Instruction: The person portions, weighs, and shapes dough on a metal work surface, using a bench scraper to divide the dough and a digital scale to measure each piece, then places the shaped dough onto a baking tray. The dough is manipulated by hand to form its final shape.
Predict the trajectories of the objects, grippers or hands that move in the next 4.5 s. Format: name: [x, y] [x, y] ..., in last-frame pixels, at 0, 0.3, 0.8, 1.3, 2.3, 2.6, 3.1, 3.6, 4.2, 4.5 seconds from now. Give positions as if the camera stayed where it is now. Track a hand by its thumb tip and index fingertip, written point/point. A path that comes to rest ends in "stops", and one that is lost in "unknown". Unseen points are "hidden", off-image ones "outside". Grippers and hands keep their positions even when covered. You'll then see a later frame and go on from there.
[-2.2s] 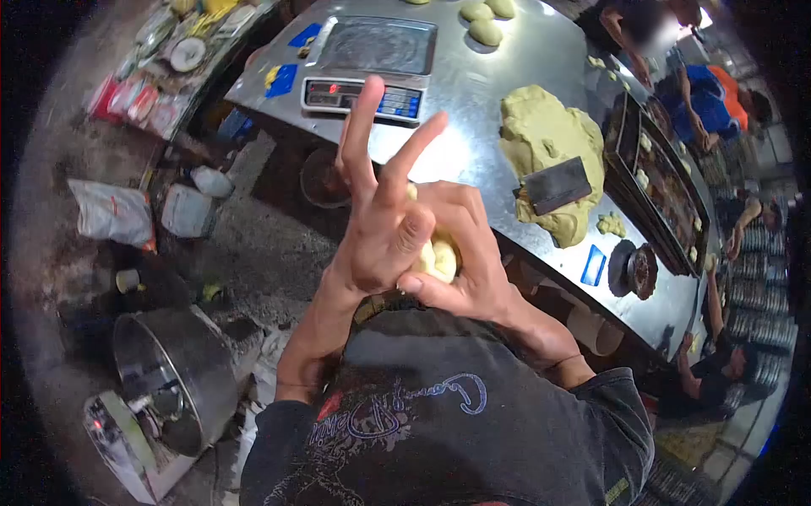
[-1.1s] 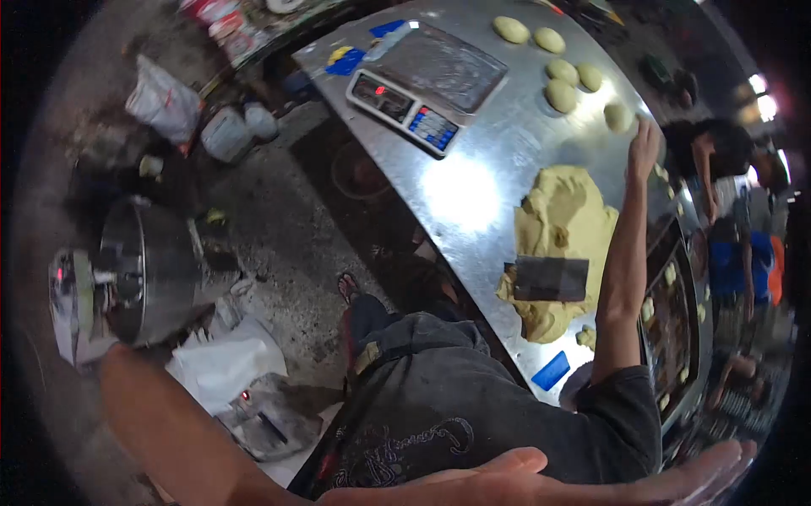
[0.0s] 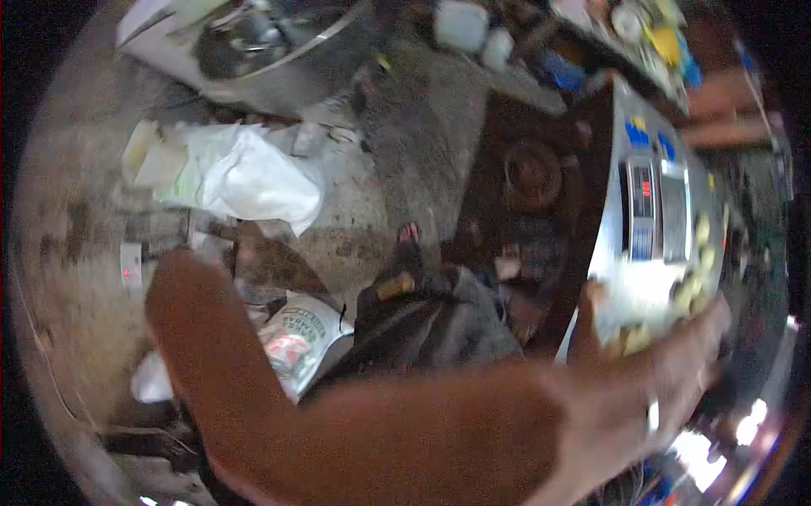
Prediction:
metal bench scraper: [599, 382] [599, 382] [594, 381] [602, 391] [604, 348] [594, 398] [596, 330] [591, 353] [574, 416] [600, 368]
yellow dough portion: hidden hidden hidden hidden [565, 366] [566, 366] [663, 275] [681, 216] stops
left hand: [576, 444]/[664, 388] [474, 141]/[459, 134] [568, 309]/[570, 295] [597, 380]/[598, 372] [566, 373]/[578, 374] [572, 373]/[581, 369] [680, 299]/[703, 290] [666, 303]/[664, 301] [605, 373]/[612, 368] [604, 355]/[606, 350]
right hand: [590, 271]/[605, 277] [588, 304]/[586, 300] [604, 391]/[593, 407] [603, 400]/[598, 407] [612, 347]/[612, 354] [603, 398]/[604, 398] [608, 327]/[605, 334] [602, 355]/[598, 361] [584, 420]/[580, 422] [612, 368]/[610, 372]

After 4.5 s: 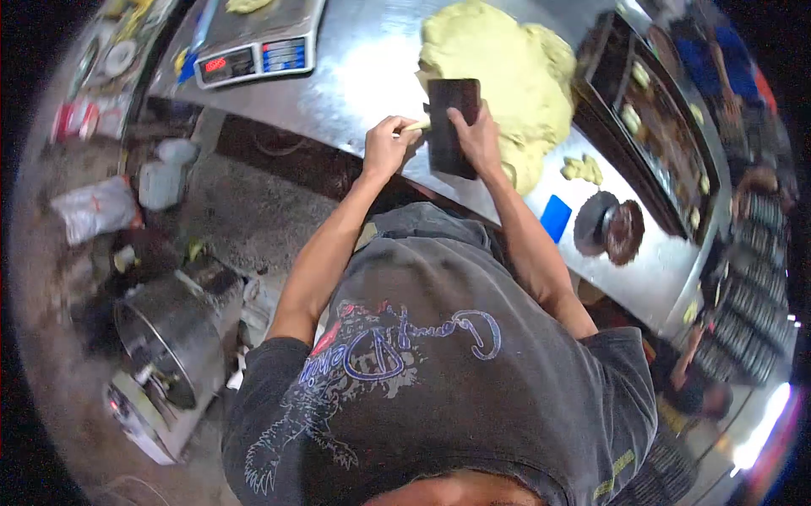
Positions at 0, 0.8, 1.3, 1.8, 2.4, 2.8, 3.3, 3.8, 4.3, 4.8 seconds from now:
metal bench scraper: [454, 125] [435, 119] [491, 167] [512, 132] [421, 117] [394, 78] [420, 130] [490, 168] [408, 107] [383, 78]
left hand: [417, 132]/[413, 125] outside [464, 66]/[469, 60] [459, 110]/[463, 98] [311, 114]/[309, 108] outside [275, 23]/[270, 11] [465, 92]/[464, 77] [352, 90]/[350, 86] [222, 4]/outside
right hand: [451, 111]/[468, 106] [436, 104]/[451, 101] [501, 157]/[512, 157] [520, 122]/[527, 119] [429, 99]/[439, 98] [404, 61]/[424, 60] [436, 119]/[454, 123] [503, 158]/[514, 158] [407, 94]/[418, 87] [390, 61]/[404, 63]

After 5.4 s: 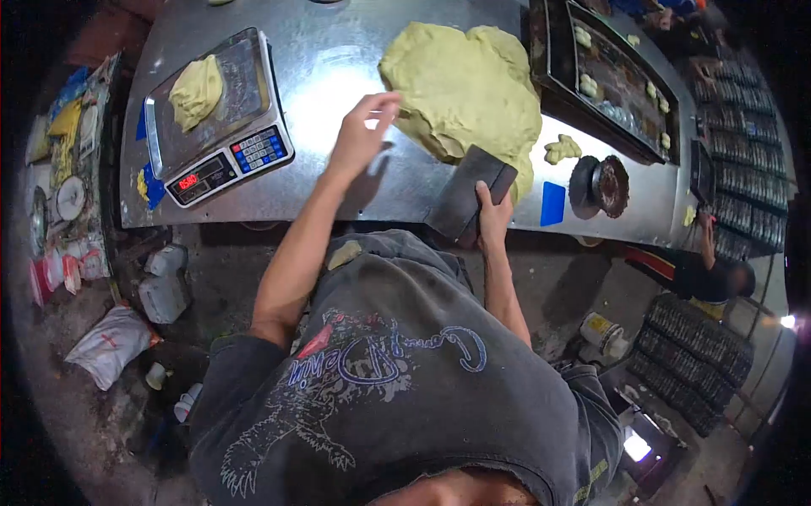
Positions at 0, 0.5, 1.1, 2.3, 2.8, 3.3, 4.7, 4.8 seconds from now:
metal bench scraper: [470, 194] [492, 149] [446, 137] [474, 125] stops
yellow dough portion: [195, 91] [195, 91] [195, 91] [201, 90] [213, 84] [279, 105] [326, 183] [317, 193]
left hand: [394, 107]/[397, 96] [454, 138]/[452, 132] [289, 196]/[241, 185] [218, 144]/[206, 137] [215, 129]/[210, 122] [298, 125]/[297, 99] [274, 176]/[300, 172] [264, 162]/[297, 163]
right hand: [482, 182]/[490, 175] [506, 139]/[510, 132] [452, 124]/[461, 113] [200, 129]/[185, 121] [186, 77]/[190, 81] [254, 95]/[263, 84] [292, 144]/[291, 181] [301, 146]/[291, 161]

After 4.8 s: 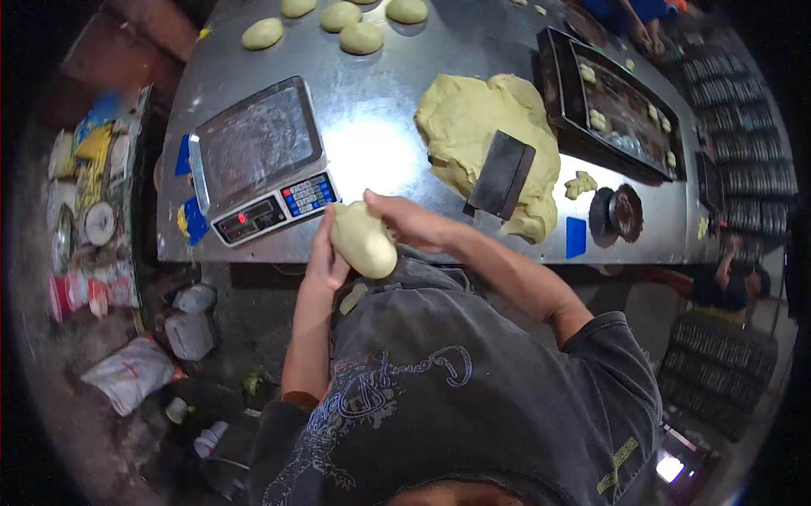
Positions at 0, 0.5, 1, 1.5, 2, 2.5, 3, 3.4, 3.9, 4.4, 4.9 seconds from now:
metal bench scraper: [502, 175] [502, 175] [502, 175] [502, 175] [502, 175] [502, 175] [502, 175] [504, 174] [497, 175] [575, 221] [573, 283]
yellow dough portion: [362, 238] [431, 217] [425, 214] [450, 251] [451, 263] [362, 7] [299, 44] stops
left hand: [328, 205]/[357, 208] [395, 166]/[438, 184] [470, 214]/[475, 200] [548, 297]/[504, 171] [472, 270]/[459, 262] outside outside/[304, 487] outside/[458, 463] [647, 435]/[632, 417] [611, 217]/[610, 209] [547, 218]/[561, 209]
right hand: [369, 192]/[353, 206] [462, 177]/[436, 188] [520, 201]/[511, 185] [500, 321]/[496, 268] [456, 255]/[421, 192] [331, 8]/outside [441, 211]/[432, 214] [518, 177]/[512, 178] [509, 182]/[529, 174] [589, 216]/[582, 214] [590, 278]/[586, 276]

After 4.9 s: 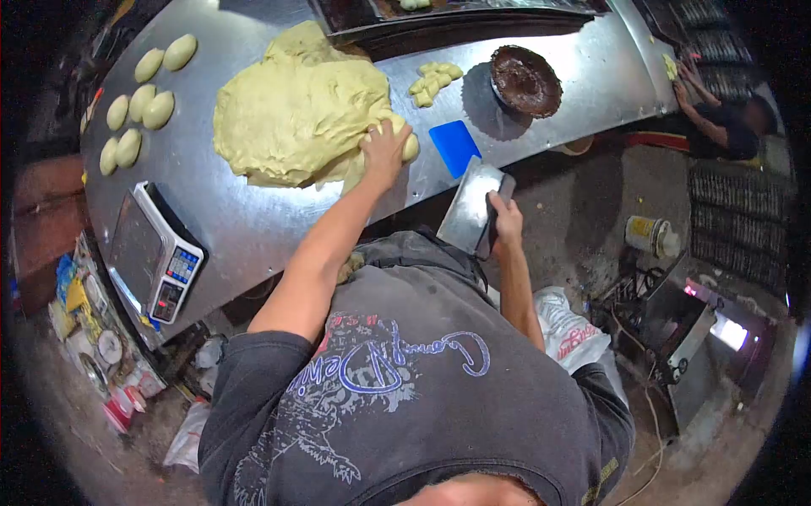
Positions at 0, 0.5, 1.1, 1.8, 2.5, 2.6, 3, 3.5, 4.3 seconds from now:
metal bench scraper: [475, 206] [351, 171] [297, 228] [320, 184] [336, 164] [293, 172] [244, 239] [257, 194] [177, 227]
yellow dough portion: [394, 137] [350, 216] [170, 288] [129, 262] stops
left hand: [394, 149]/[406, 129] [344, 260]/[350, 230] [171, 305]/[124, 316] [203, 240]/[208, 227] [265, 190]/[263, 182] [263, 208]/[258, 202] [214, 304]/[209, 298] [139, 246]/[104, 257] [109, 252]/[109, 250]
right hand: [491, 193]/[492, 190] [346, 177]/[350, 156] [277, 229]/[278, 200] [304, 171]/[324, 155] [325, 146]/[338, 129] [277, 164]/[288, 143] [223, 237]/[229, 220] [242, 183]/[257, 167] [154, 222]/[164, 211]

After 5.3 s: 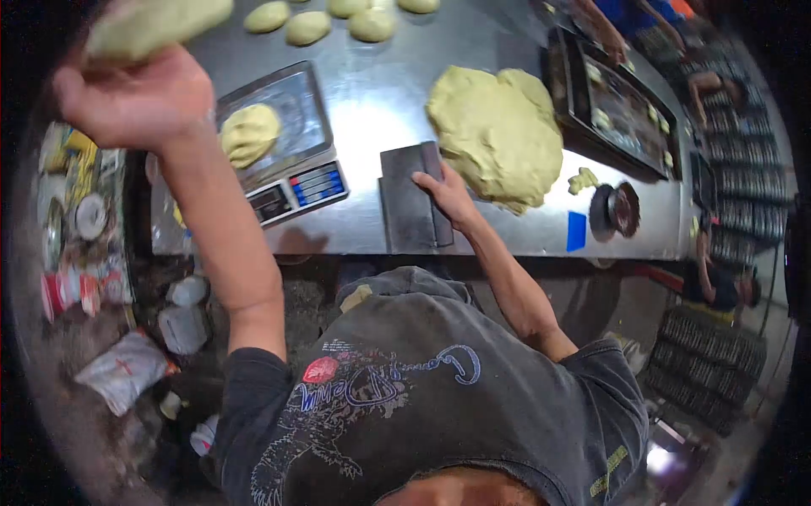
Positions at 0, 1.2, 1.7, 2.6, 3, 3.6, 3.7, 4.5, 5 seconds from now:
metal bench scraper: [416, 195] [454, 204] [407, 180] [423, 194] [537, 243] [513, 186] [506, 184] [421, 176] [252, 122]
right hand: [416, 175]/[419, 166] [464, 184]/[463, 176] [407, 159]/[413, 146] [423, 177]/[426, 164] [552, 232]/[551, 228] [525, 169]/[522, 164] [517, 167]/[514, 161] [431, 154]/[434, 144] [247, 102]/[259, 91]

